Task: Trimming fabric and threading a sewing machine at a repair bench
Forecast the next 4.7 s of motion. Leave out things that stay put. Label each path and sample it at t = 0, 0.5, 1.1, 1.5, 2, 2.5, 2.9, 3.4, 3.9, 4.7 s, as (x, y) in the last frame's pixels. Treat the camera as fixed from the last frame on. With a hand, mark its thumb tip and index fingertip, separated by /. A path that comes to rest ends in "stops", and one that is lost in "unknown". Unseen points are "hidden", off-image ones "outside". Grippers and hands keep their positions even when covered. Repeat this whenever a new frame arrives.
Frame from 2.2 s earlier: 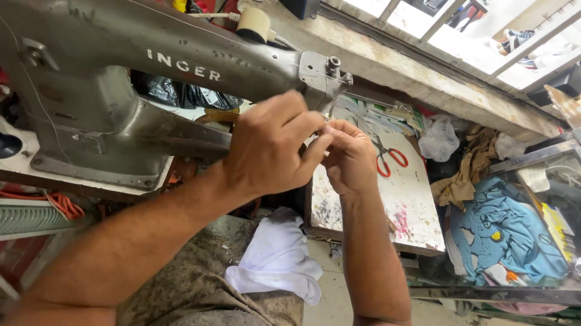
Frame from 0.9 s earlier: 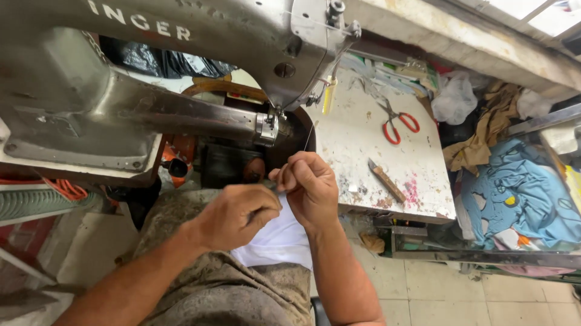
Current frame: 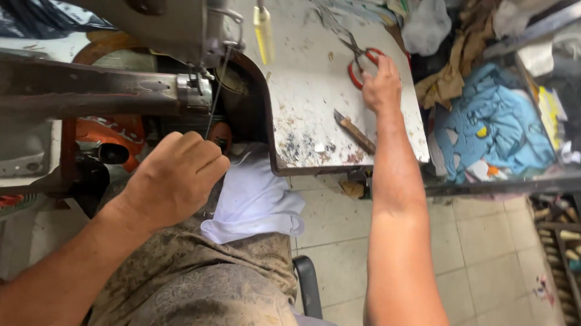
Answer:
red-handled scissors: (360, 54) (367, 79) (385, 105) (257, 201) (300, 166) (313, 132) stops
white sewing thread: (211, 122) (211, 116) (212, 112) (237, 115) (230, 114) (166, 71) (194, 120) (218, 96) (203, 82) (213, 98)
left hand: (207, 151)/(209, 174) (209, 155)/(211, 169) (221, 139)/(217, 159) (258, 147)/(257, 156) (243, 144)/(245, 153) (168, 87)/(174, 97) (196, 149)/(203, 161) (204, 109)/(215, 92) (150, 77)/(161, 93) (150, 81)/(110, 74)
right hand: (365, 72)/(377, 57) (371, 100)/(373, 77) (381, 119)/(402, 98) (257, 223)/(247, 185) (276, 171)/(298, 153) (272, 144)/(287, 129) (194, 126)/(202, 97) (215, 111)/(218, 126) (215, 77)/(215, 86) (213, 111)/(214, 127)

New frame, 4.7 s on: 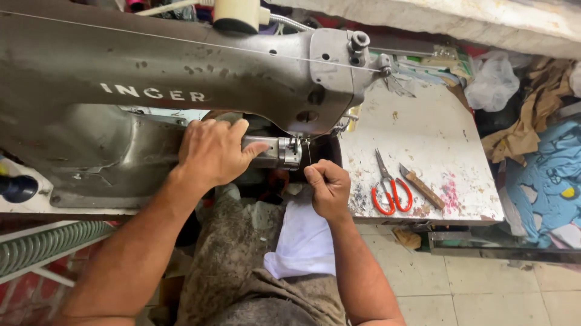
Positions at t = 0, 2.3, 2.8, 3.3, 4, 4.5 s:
white sewing thread: (310, 156) (302, 164) (298, 165) (279, 179) (292, 201) (290, 146)
right hand: (309, 166)/(307, 179) (289, 176)/(292, 190) (285, 176)/(288, 188) (262, 201)/(267, 211) (309, 195)/(308, 204) (326, 182)/(328, 185)

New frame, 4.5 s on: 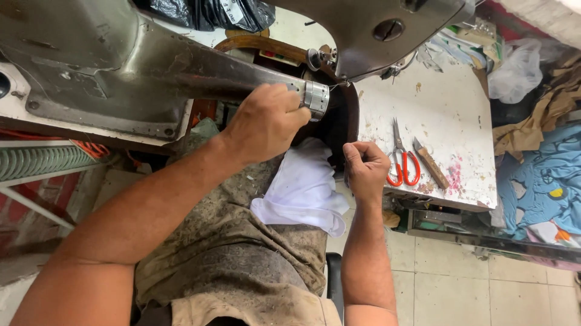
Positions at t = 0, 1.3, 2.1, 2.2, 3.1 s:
white sewing thread: (324, 93) (332, 81) (334, 87) (334, 88) (338, 104)
left hand: (304, 114)/(295, 121) (314, 88)/(319, 90) (322, 88)/(324, 88) (323, 87)/(326, 87) (317, 96)/(325, 95)
right hand: (345, 144)/(347, 147) (340, 148)/(344, 148) (332, 110)/(353, 91) (334, 97)/(351, 87) (376, 105)/(390, 116)

